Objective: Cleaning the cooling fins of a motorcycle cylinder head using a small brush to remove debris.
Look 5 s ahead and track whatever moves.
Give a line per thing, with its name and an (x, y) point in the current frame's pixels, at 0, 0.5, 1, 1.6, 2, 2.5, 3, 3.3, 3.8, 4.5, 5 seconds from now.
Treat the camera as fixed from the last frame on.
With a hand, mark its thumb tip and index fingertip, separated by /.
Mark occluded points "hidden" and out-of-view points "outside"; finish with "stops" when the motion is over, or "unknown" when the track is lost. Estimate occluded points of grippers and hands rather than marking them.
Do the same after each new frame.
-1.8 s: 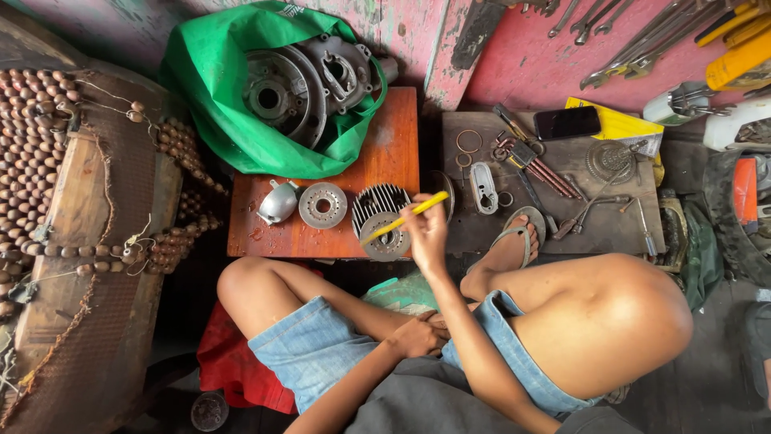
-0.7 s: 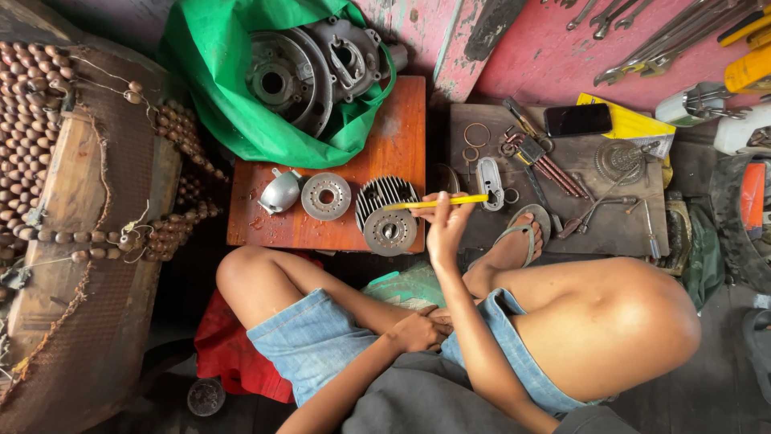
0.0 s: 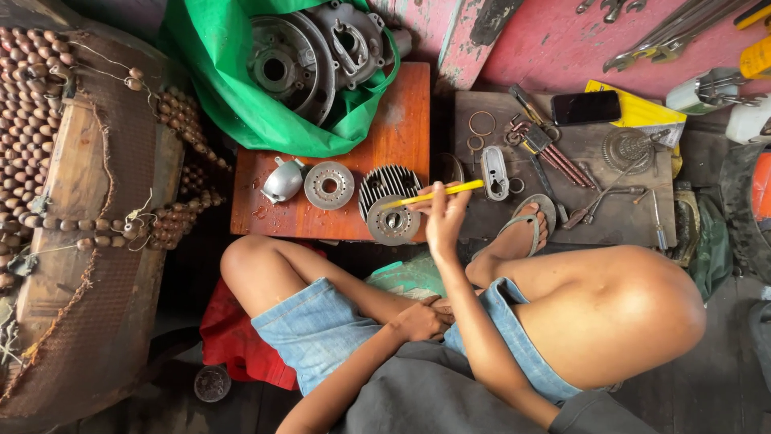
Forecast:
yellow toothbrush: (431, 195) (442, 194) (414, 209) (444, 196) (440, 194) (414, 206) (432, 196) (415, 204) (437, 195) (427, 195) (425, 199)
right hand: (438, 188)/(443, 186) (447, 188)/(452, 187) (421, 199)/(429, 198) (448, 189)/(454, 188) (445, 188)/(451, 187) (425, 196)/(432, 193) (438, 190)/(444, 188) (422, 194)/(429, 192) (443, 188)/(450, 186) (433, 187)/(440, 184) (431, 192)/(437, 190)

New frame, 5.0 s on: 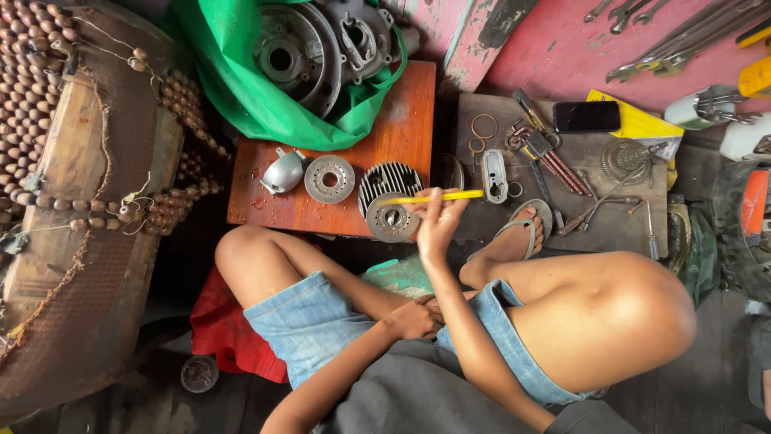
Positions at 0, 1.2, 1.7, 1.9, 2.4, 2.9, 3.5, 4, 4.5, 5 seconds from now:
yellow toothbrush: (430, 199) (409, 204) (424, 195) (425, 196) (411, 196) (430, 189) (397, 204) (423, 190) (426, 194) (396, 206)
right hand: (437, 191)/(442, 190) (421, 196)/(426, 192) (429, 190)/(434, 187) (432, 191)/(438, 188) (420, 189)/(425, 187) (436, 184)/(442, 182) (403, 194)/(412, 190) (424, 185)/(432, 183) (430, 187)/(436, 185) (402, 196)/(411, 194)

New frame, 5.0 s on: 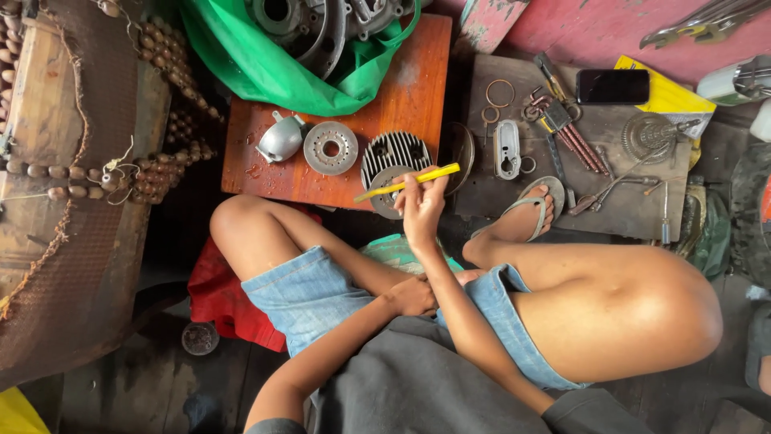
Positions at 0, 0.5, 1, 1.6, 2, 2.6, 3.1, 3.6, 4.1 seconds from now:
yellow toothbrush: (408, 183) (438, 174) (428, 175) (418, 173) (418, 171) (431, 171) (411, 178) (441, 164) (427, 171)
right hand: (416, 172)/(425, 170) (443, 167)/(450, 166) (432, 169)/(438, 167) (425, 166)/(431, 163) (426, 166)/(432, 163) (440, 161)/(446, 160) (420, 168)/(424, 163) (447, 158)/(450, 154) (435, 163)/(438, 160)

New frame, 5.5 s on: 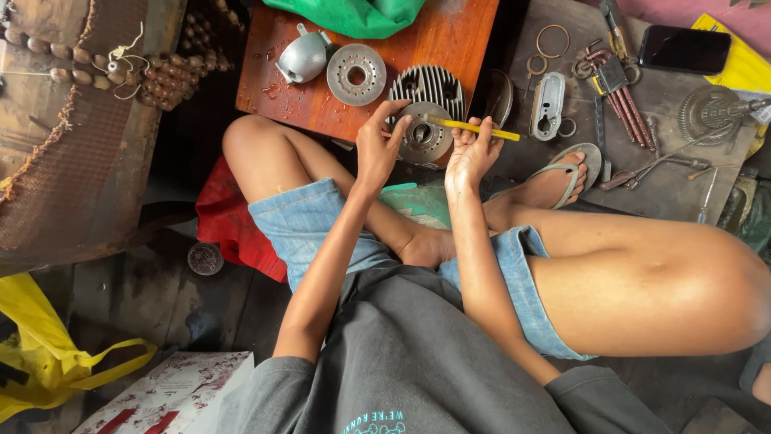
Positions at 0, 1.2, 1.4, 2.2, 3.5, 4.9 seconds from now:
yellow toothbrush: (471, 128) (476, 127) (476, 125) (475, 125) (478, 117) (452, 123)
left hand: (407, 115)/(409, 101) (402, 137)/(398, 128) (401, 139)/(397, 131) (402, 144)/(399, 132) (411, 143)/(400, 138) (417, 170)/(420, 171)
right hand: (493, 119)/(492, 125) (496, 115)/(497, 123) (496, 115)/(496, 122) (495, 116)/(498, 121) (494, 111)/(497, 108) (465, 113)/(467, 111)

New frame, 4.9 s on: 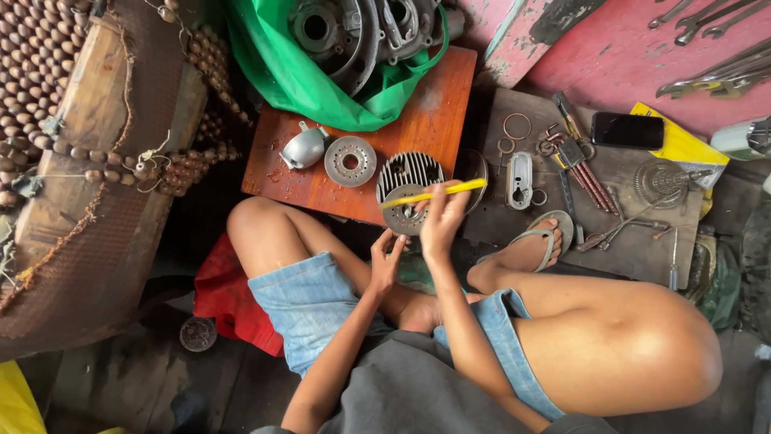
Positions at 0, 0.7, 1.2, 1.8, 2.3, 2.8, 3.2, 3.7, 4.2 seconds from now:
yellow toothbrush: (434, 194) (425, 198) (445, 191) (434, 201) (430, 199) (462, 192) (460, 192) (446, 195) (426, 197)
right hand: (444, 186)/(446, 183) (439, 188)/(440, 187) (451, 186)/(451, 185) (444, 192)/(445, 191) (440, 191)/(444, 189) (468, 187)/(471, 185) (467, 186)/(468, 183) (456, 189)/(458, 187) (438, 188)/(440, 187)

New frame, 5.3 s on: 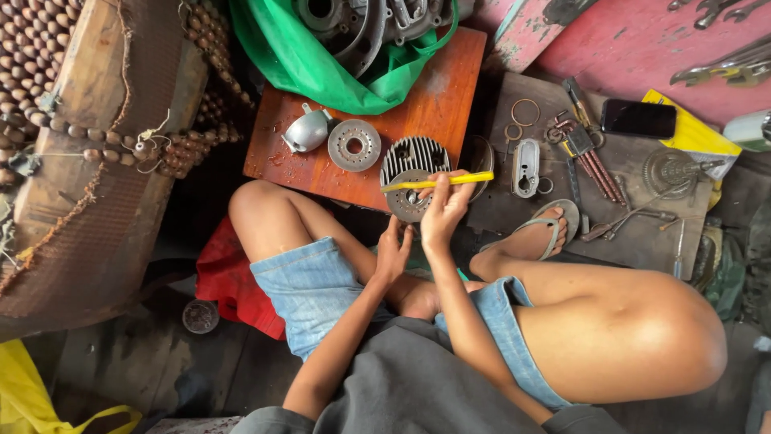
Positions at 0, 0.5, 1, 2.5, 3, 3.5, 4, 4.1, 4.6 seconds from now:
yellow toothbrush: (438, 182) (462, 177) (455, 181) (433, 181) (451, 177) (448, 178) (438, 181) (464, 177) (446, 182)
left hand: (409, 229)/(409, 222) (409, 229)/(410, 216) (407, 229)/(405, 210) (410, 231)/(392, 204) (410, 232)/(391, 206) (415, 231)/(399, 207) (417, 232)/(401, 209) (419, 232)/(405, 210) (420, 231)/(407, 214)
right hand: (452, 175)/(454, 173) (473, 172)/(475, 170) (468, 173)/(470, 171) (442, 173)/(446, 170) (454, 170)/(458, 167) (450, 168)/(454, 166) (440, 173)/(446, 170) (463, 170)/(467, 168) (449, 173)/(454, 171)

